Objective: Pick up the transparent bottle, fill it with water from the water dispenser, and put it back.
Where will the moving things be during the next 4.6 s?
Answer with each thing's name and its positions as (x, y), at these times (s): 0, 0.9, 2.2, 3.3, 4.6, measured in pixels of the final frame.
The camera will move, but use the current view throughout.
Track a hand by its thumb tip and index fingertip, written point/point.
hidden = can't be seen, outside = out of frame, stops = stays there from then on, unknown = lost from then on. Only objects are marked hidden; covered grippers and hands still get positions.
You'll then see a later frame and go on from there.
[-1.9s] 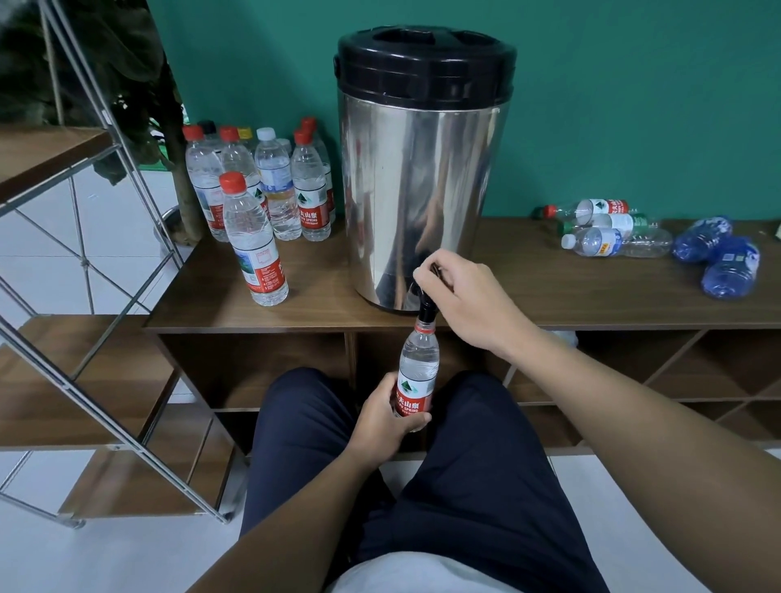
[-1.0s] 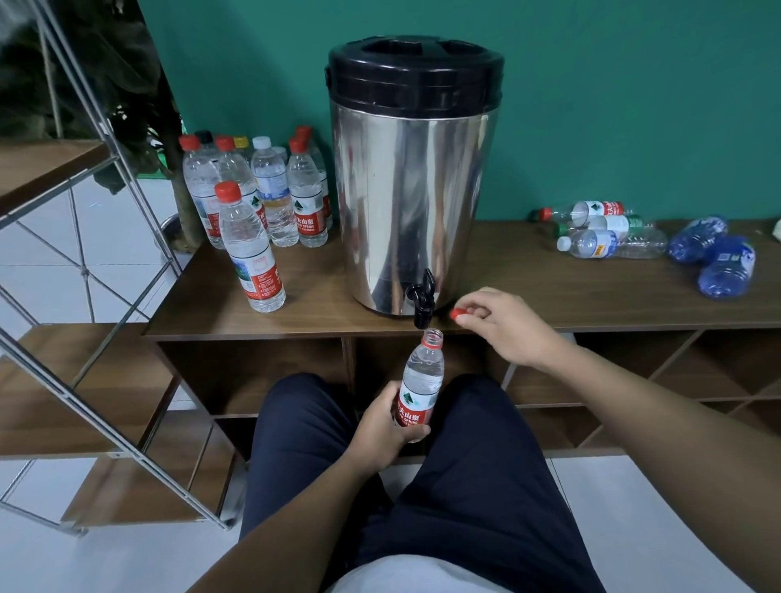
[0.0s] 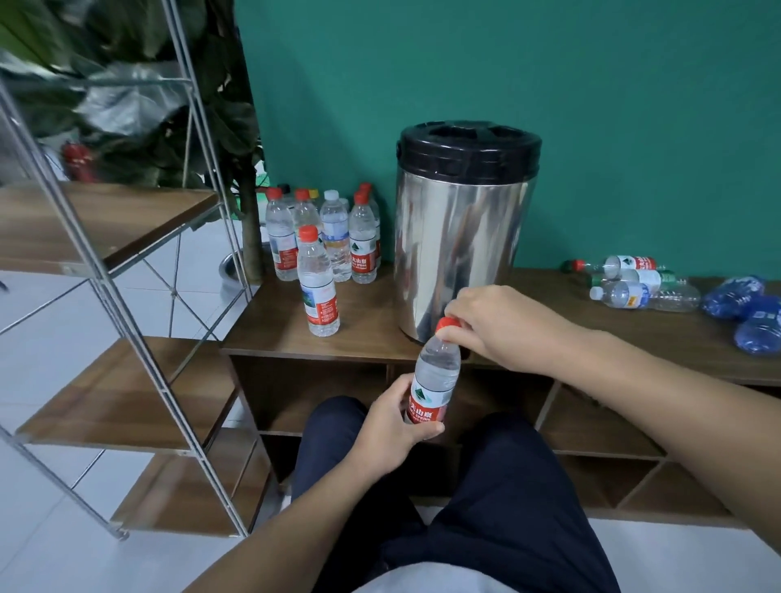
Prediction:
clear bottle with red and white label: (434, 377) (362, 301) (310, 263) (302, 249) (302, 249)
red bottle cap: (447, 325) (361, 247) (305, 217) (294, 204) (294, 204)
red-capped bottle with picture label: (317, 284) (317, 284) (278, 255) (272, 249) (272, 249)
clear bottle with blue label: (646, 296) (646, 296) (341, 266) hidden hidden
left hand: (445, 425)/(432, 378) (385, 345)/(360, 312) (288, 278)/(276, 263) (301, 252)/(306, 260) (604, 289)/(584, 277)
right hand: (436, 333)/(456, 331) (342, 317)/(361, 286) (298, 276)/(312, 268) (320, 245)/(320, 259) (644, 306)/(653, 272)

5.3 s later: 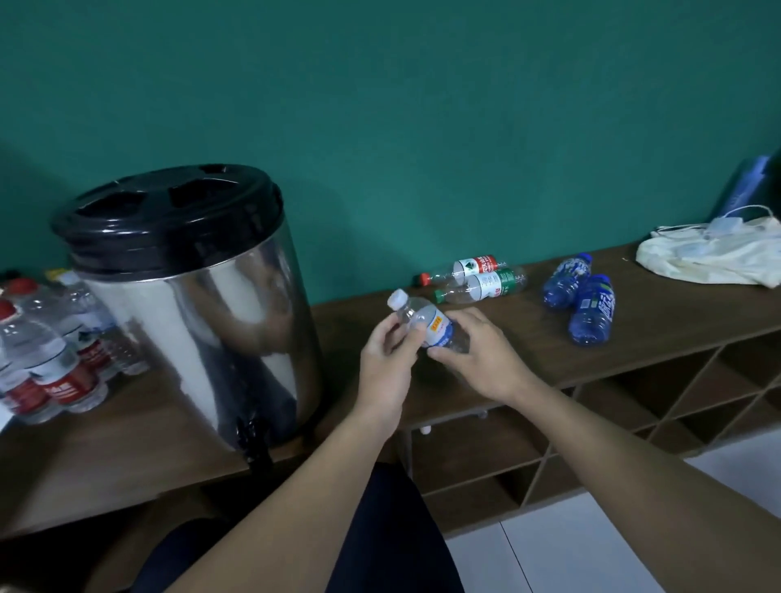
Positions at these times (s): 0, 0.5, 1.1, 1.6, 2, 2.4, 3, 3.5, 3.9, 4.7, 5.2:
clear bottle with blue label: (432, 325) (361, 383) (324, 439) (316, 477) (299, 506) (286, 518) (280, 516) (278, 513) (283, 510) (284, 512) (276, 517)
white bottle cap: (398, 300) (364, 303) (334, 355) (307, 400) (342, 416) stops
black dispenser tap lever: (248, 437) (248, 437) (248, 437) (248, 437) (248, 437) (248, 437) (238, 437) (254, 429) (244, 432) (295, 419) (295, 419)
left hand: (425, 325)/(409, 312) (390, 419)/(375, 366) (349, 486)/(320, 417) (339, 522)/(319, 462) (319, 553)/(297, 496) (308, 565)/(286, 514) (301, 558)/(278, 509) (303, 565)/(280, 516) (304, 578)/(287, 522) (302, 584)/(292, 532) (297, 584)/(286, 540)
right hand: (430, 351)/(434, 319) (341, 381)/(361, 363) (315, 359)/(366, 386) (316, 404)/(310, 409) (343, 414)/(346, 418) (320, 412)/(323, 400) (216, 424)/(226, 451) (241, 418)/(229, 443) (218, 428)/(226, 447) (272, 460)/(272, 471) (264, 569)/(268, 535)

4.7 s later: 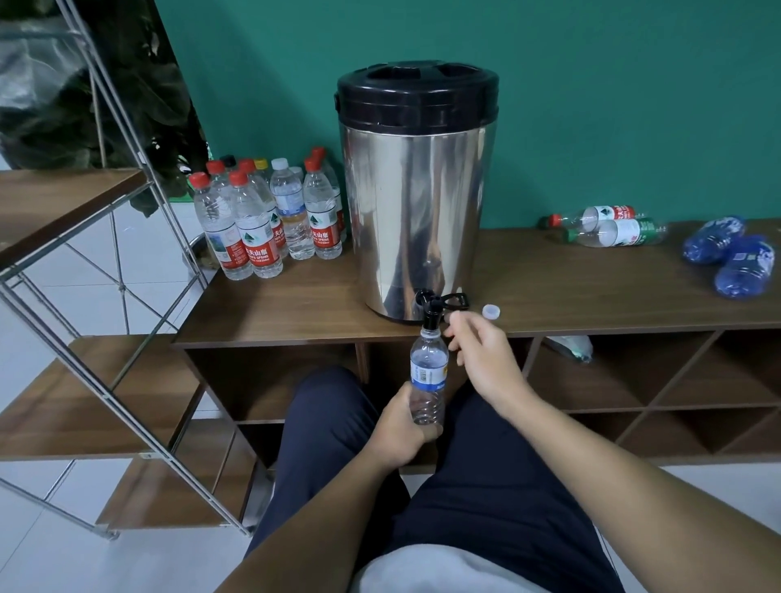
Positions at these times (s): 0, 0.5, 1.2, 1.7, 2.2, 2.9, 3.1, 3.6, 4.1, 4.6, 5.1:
right hand: (454, 314)/(445, 328) (420, 407)/(423, 385) (423, 417)/(424, 391) stops

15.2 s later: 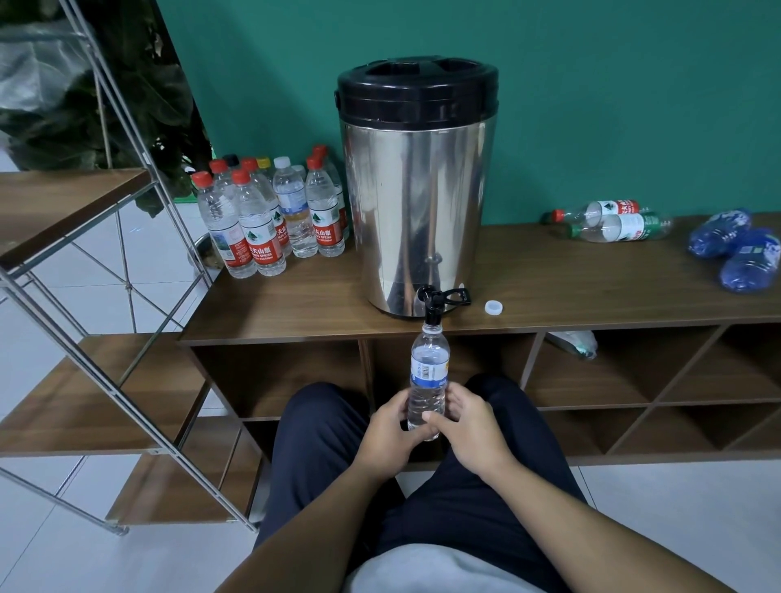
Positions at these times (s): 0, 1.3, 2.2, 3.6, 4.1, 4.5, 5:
right hand: (428, 418)/(427, 390) (427, 418)/(427, 389) (428, 416)/(432, 388) (458, 277)/(451, 285) (451, 287)/(437, 297) stops

